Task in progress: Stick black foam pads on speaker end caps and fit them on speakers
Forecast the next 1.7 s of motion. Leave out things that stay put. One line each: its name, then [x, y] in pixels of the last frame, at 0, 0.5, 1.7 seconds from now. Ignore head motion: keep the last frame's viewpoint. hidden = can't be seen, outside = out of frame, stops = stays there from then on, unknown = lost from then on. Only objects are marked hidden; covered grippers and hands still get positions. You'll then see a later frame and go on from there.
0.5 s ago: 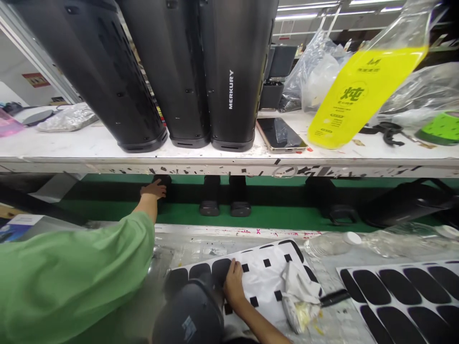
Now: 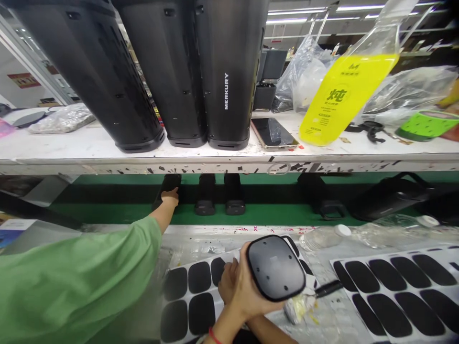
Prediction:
black speaker: [241, 298] [289, 285] [260, 305]

